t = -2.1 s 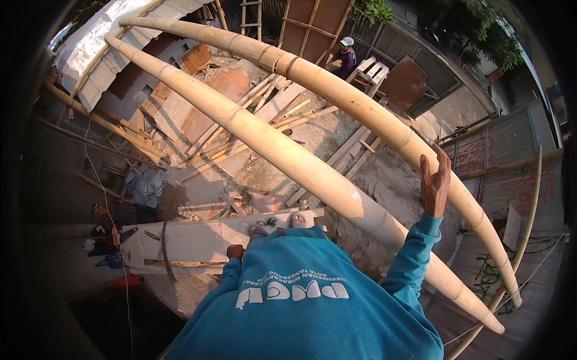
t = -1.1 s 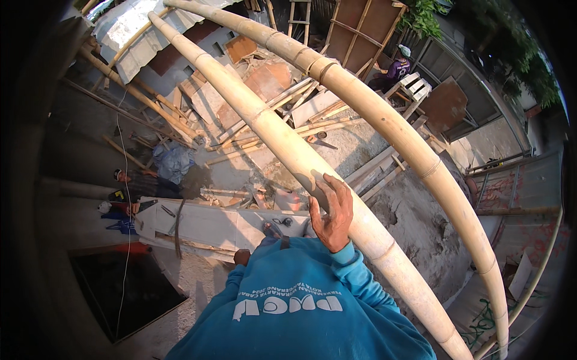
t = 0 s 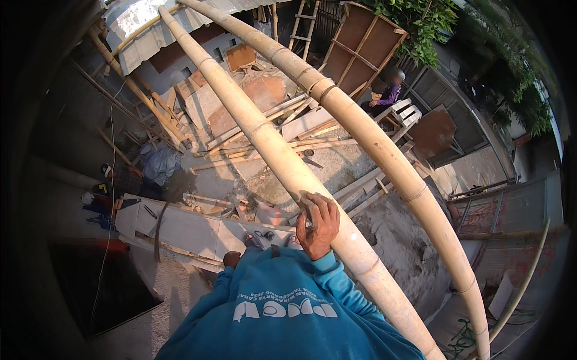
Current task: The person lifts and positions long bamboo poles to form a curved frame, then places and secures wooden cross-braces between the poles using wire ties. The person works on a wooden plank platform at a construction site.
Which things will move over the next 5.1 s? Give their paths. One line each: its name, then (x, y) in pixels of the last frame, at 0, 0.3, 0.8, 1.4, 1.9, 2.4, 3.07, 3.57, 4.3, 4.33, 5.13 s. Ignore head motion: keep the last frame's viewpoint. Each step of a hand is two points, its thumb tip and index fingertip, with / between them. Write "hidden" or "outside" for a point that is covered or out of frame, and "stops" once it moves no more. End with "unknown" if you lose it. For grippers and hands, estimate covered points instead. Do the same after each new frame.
left hand: (242, 257)/(240, 254) (245, 256)/(243, 257) (247, 255)/(245, 257) (249, 250)/(249, 252) (249, 248)/(249, 251) (251, 250)/(251, 254) (251, 249)/(251, 253) (249, 252)/(250, 256) (246, 259)/(246, 260) (246, 258)/(246, 259) (231, 264)/(233, 267)
right hand: (306, 210)/(307, 200) (310, 205)/(311, 197) (311, 205)/(310, 198) (316, 202)/(314, 195) (317, 201)/(315, 194) (316, 200)/(313, 193) (317, 200)/(314, 193) (315, 204)/(312, 197) (312, 208)/(311, 199) (313, 208)/(312, 200) (287, 215)/(294, 209)

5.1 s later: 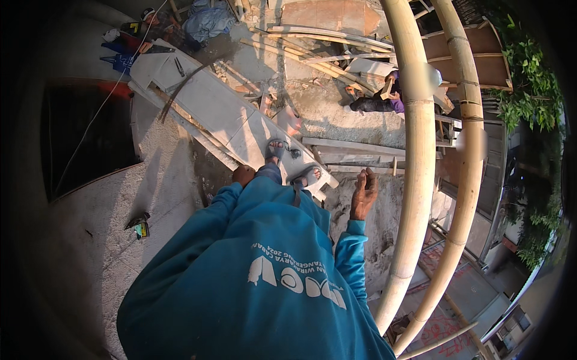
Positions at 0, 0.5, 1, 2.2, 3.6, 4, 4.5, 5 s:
short wooden beam: (387, 88) (387, 88) (348, 77) (486, 221) (429, 260) (397, 327) (346, 267) (429, 176)
left hand: (253, 170)/(251, 172) (213, 198)/(214, 201) (218, 187)/(218, 190) (419, 192)/(423, 179) (412, 228)/(434, 217) (357, 191)/(371, 178) (354, 176)/(358, 159) (352, 187)/(333, 164)
right hand: (364, 174)/(367, 169) (377, 118)/(368, 127) (339, 98)/(335, 96) (332, 209)/(379, 207) (385, 257)/(389, 246) (358, 309)/(361, 305) (330, 254)/(331, 250) (377, 172)/(375, 167)

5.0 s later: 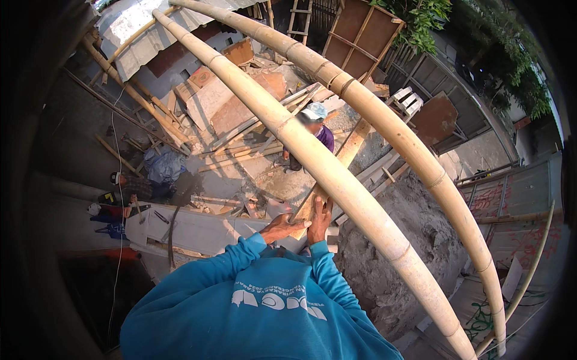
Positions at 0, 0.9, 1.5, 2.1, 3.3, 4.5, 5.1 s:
short wooden beam: (337, 167) (356, 168) (366, 174) (375, 176) (374, 176) (375, 174) (377, 172)
left hand: (307, 225)/(292, 219) (307, 207)/(308, 197) (325, 219)/(319, 205) (331, 219)/(326, 213) (329, 221)/(325, 211) (327, 219)/(323, 209) (324, 216)/(321, 215)
right hand: (319, 199)/(323, 196) (404, 192)/(407, 186) (374, 161)/(373, 166) (386, 160)/(379, 163) stops

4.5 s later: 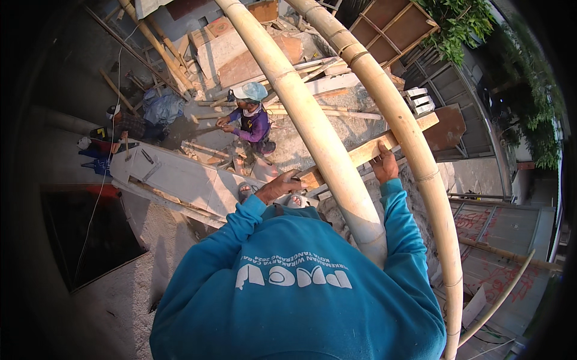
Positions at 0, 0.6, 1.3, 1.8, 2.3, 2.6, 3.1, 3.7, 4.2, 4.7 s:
left hand: (307, 182)/(306, 173) (304, 179)/(302, 179) (304, 181)/(302, 177) (304, 181)/(300, 178) (284, 163)/(289, 158) (315, 170)/(319, 163) (325, 172)/(324, 168) (273, 160)/(271, 155) (224, 208)/(224, 205) (231, 208)/(230, 205)

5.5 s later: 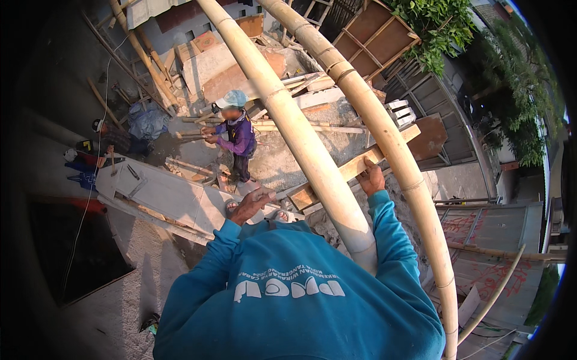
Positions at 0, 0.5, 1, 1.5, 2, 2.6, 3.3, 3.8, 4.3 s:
short wooden beam: (355, 167) (356, 156) (354, 154) (355, 154) (357, 154) (352, 161) (359, 164) (355, 167) (346, 158)
left hand: (270, 195)/(272, 193) (292, 192)/(290, 189) (287, 192)/(293, 184) (289, 191)/(295, 186) (290, 193)/(297, 189) (298, 202)/(305, 195) (302, 203)/(308, 196) (302, 204)/(304, 198) (293, 199)/(295, 190)
right hand: (364, 158)/(360, 156) (353, 151)/(352, 151) (432, 258)/(438, 257) (393, 341)/(384, 340) (405, 333)/(402, 322) (408, 334)/(404, 320) (430, 233)/(437, 230) (370, 177)/(371, 175) (351, 160)/(345, 163)

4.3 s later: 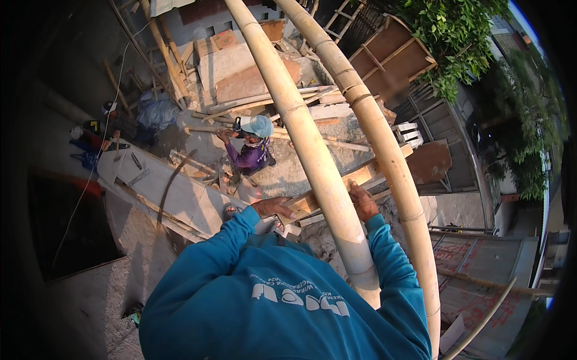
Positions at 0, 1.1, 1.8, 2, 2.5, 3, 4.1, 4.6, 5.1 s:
short wooden beam: (351, 182) (370, 207) (369, 212) (368, 213) (368, 216) (350, 188) (161, 146) (356, 169) (362, 180)
left hand: (293, 216)/(296, 206) (213, 228)/(214, 226) (217, 222)/(217, 222) (222, 222)/(222, 221) (239, 222)/(238, 218) (286, 204)/(285, 200) (88, 263)/(89, 250) (252, 205)/(264, 197) (294, 211)/(294, 203)
right hand: (355, 184)/(349, 186) (387, 199)/(378, 202) (387, 191)/(384, 196) (389, 193)/(386, 198) (387, 200)/(380, 201) (361, 189)/(357, 191) (289, 170)/(290, 160) (388, 150)/(383, 149) (375, 189)/(385, 191)

